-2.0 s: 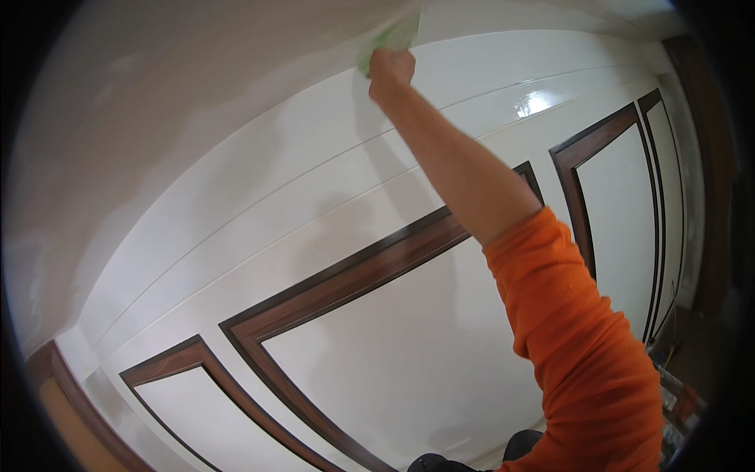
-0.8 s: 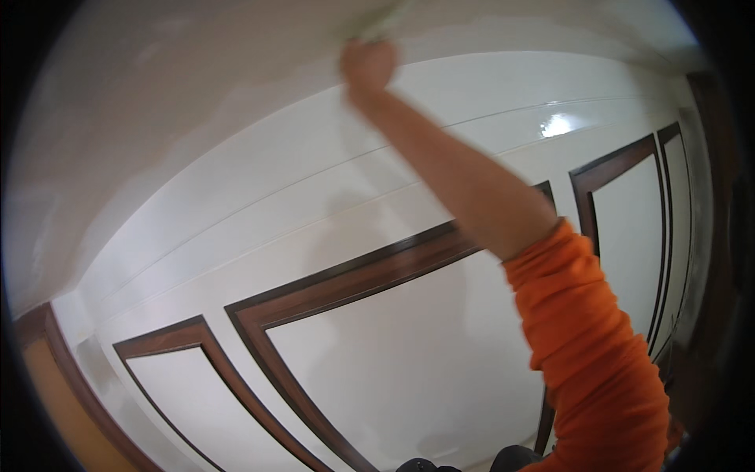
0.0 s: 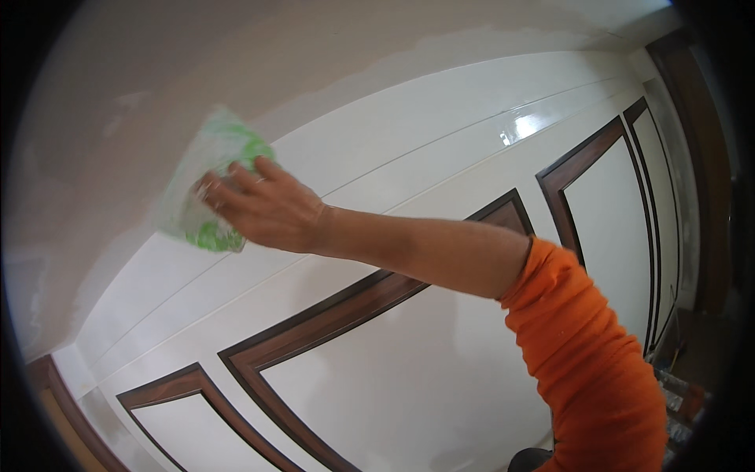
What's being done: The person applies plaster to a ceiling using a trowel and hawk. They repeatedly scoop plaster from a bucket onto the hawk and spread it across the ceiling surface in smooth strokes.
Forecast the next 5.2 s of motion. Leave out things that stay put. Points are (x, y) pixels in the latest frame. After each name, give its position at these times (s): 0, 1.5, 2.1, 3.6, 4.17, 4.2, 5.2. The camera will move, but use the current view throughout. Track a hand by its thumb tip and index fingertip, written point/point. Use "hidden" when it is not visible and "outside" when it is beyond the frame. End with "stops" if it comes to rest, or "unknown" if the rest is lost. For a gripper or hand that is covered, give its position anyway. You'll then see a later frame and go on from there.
green plastic plastering scraper: (215, 177) (317, 48) (479, 278) (452, 359) (535, 56) (530, 46) (527, 22)
small purple plaster-stained scraper: hidden hidden (384, 386) (401, 363) hidden hidden hidden
right hand: (234, 200)/(212, 182) (369, 46)/(353, 45) (483, 306)/(483, 295) (480, 358)/(466, 352) (525, 73)/(527, 69) (523, 55)/(528, 52) (512, 38)/(511, 38)

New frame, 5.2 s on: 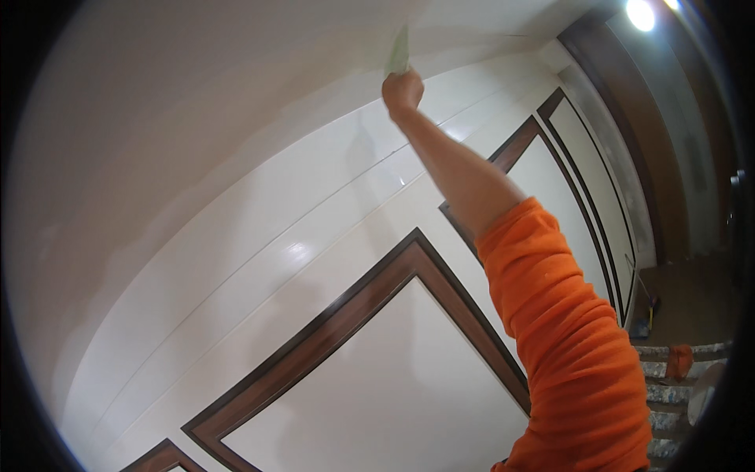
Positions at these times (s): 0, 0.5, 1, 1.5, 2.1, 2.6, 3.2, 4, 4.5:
green plastic plastering scraper: (399, 53) (386, 65) (244, 121) (227, 128) (270, 85) (459, 379) (538, 371) (504, 381) (518, 357)
small purple plaster-stained scraper: hidden hidden hidden hidden hidden hidden (359, 433) (362, 422) (508, 335)
left hand: outside outside outside outside outside outside (342, 442)/(339, 441) (373, 425)/(373, 419) (384, 470)/(389, 462)
right hand: (384, 76)/(384, 75) (381, 82)/(382, 81) (257, 156)/(262, 127) (238, 173)/(237, 141) (259, 139)/(269, 112) (468, 389)/(465, 385) (550, 380)/(546, 373) (518, 389)/(509, 384) (527, 360)/(519, 357)

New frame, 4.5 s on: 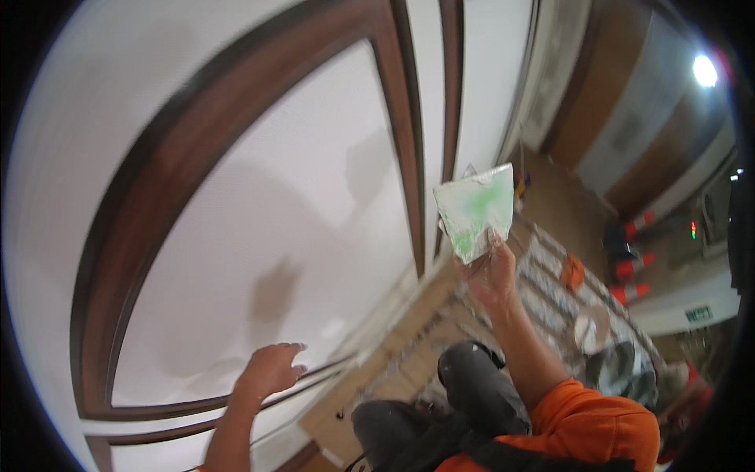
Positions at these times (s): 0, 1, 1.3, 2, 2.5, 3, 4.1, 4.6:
green plastic plastering scraper: (477, 210) (607, 371) (600, 367) (603, 317) (588, 289) (584, 301) (567, 296) (589, 268)
small purple plaster-stained scraper: (467, 175) hidden hidden (614, 285) (600, 262) (616, 261) (583, 259) (583, 259)
left hand: (304, 365)/(301, 346) (662, 215)/(703, 319) (708, 183)/(731, 236) (595, 255)/(589, 268) (576, 264)/(575, 284) (603, 272)/(606, 286) (563, 292)/(556, 298) (586, 268)/(578, 272)
right hand: (493, 223)/(475, 209) (614, 385)/(604, 380) (615, 378)/(602, 373) (618, 327)/(600, 330) (602, 304)/(585, 300) (593, 313)/(581, 307) (565, 312)/(566, 314) (574, 335)/(580, 340)

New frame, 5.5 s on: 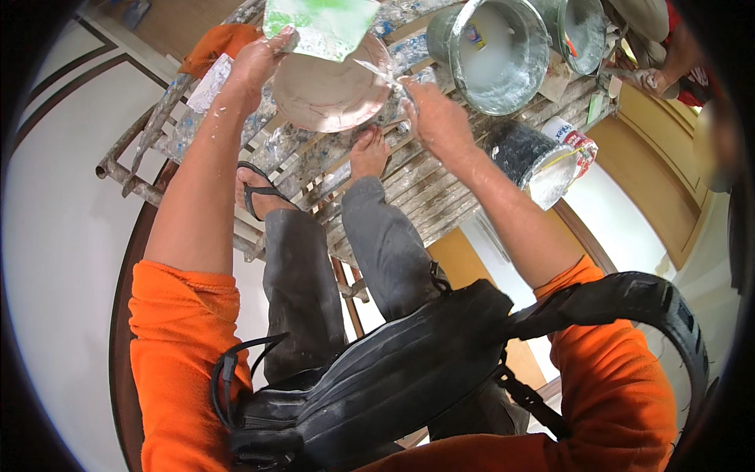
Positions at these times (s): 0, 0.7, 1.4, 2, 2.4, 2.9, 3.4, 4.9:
green plastic plastering scraper: (319, 24) (309, 43) (311, 46) (304, 52) (303, 56) (248, 96) (299, 83) (308, 153)
metal putty knife: (385, 77) (399, 105) (327, 140) (311, 121) (360, 147) (393, 131) (362, 141) (365, 149)
left hand: (291, 31)/(291, 44) (294, 62)/(301, 68) (297, 62)/(307, 68) (292, 70)/(303, 74) (290, 75)/(301, 79) (228, 123)/(232, 119) (273, 106)/(283, 102) (277, 137)/(286, 124)
right hand: (414, 105)/(410, 85) (399, 133)/(406, 113) (328, 161)/(332, 153) (293, 158)/(305, 129) (359, 180)/(358, 165) (410, 140)/(400, 134) (361, 157)/(367, 156) (391, 165)/(383, 142)

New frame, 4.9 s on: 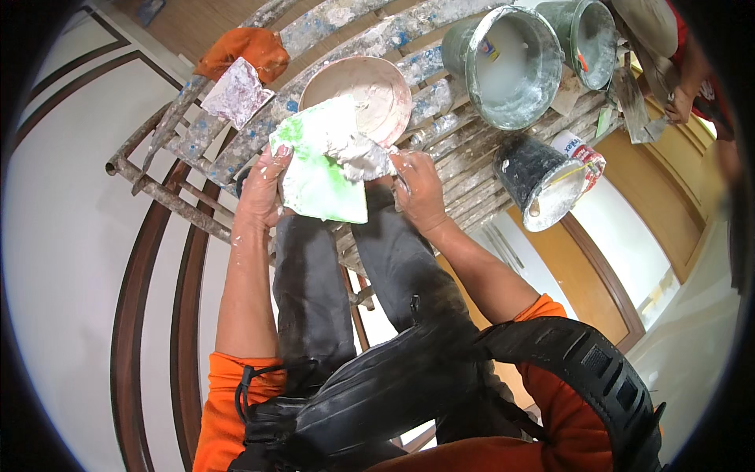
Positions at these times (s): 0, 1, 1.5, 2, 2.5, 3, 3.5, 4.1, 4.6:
green plastic plastering scraper: (319, 163) (334, 57) (334, 67) (331, 70) (308, 68) (303, 71) (314, 69) (297, 75) (299, 78)
metal putty knife: (375, 160) (391, 102) (394, 101) (390, 102) (366, 94) (384, 88) (398, 81) (338, 157) (338, 166)
left hand: (288, 146)/(297, 133) (298, 37)/(318, 38) (303, 57)/(321, 58) (296, 63)/(315, 60) (284, 66)/(303, 59) (282, 67)/(303, 61) (286, 66)/(306, 61) (276, 73)/(297, 66) (277, 77)/(297, 67)
right hand: (400, 177)/(393, 154) (416, 116)/(396, 98) (409, 136)/(403, 112) (383, 140)/(392, 125) (374, 82)/(367, 75) (396, 66)/(390, 67) (398, 58)/(392, 66) (331, 176)/(338, 173) (335, 194)/(339, 176)

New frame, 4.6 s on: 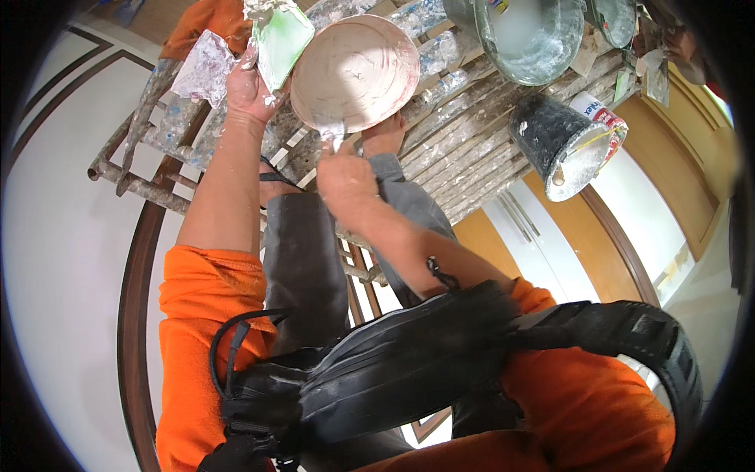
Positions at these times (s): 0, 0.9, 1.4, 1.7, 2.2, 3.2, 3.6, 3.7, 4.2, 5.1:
green plastic plastering scraper: (281, 41) (254, 77) (317, 118) (281, 132) (276, 79) (283, 76) (289, 72) (292, 70) (308, 68) (331, 84)
metal putty knife: (334, 135) (388, 123) (363, 129) (393, 101) (343, 81) (366, 112) (379, 36) (386, 48) (346, 138) (392, 119)
left hand: (254, 43)/(277, 30) (219, 83)/(236, 73) (276, 126)/(285, 114) (247, 131)/(262, 117) (241, 84)/(257, 71) (251, 85)/(272, 74) (257, 80)/(276, 69) (259, 78)/(277, 68) (274, 75)/(293, 66) (292, 83)/(304, 74)
right hand: (332, 167)/(336, 146) (405, 142)/(390, 133) (392, 157)/(381, 134) (414, 134)/(407, 110) (349, 118)/(363, 93) (385, 149)/(381, 131) (395, 77)/(399, 57) (397, 86)/(402, 67) (345, 147)/(344, 143) (411, 135)/(399, 103)

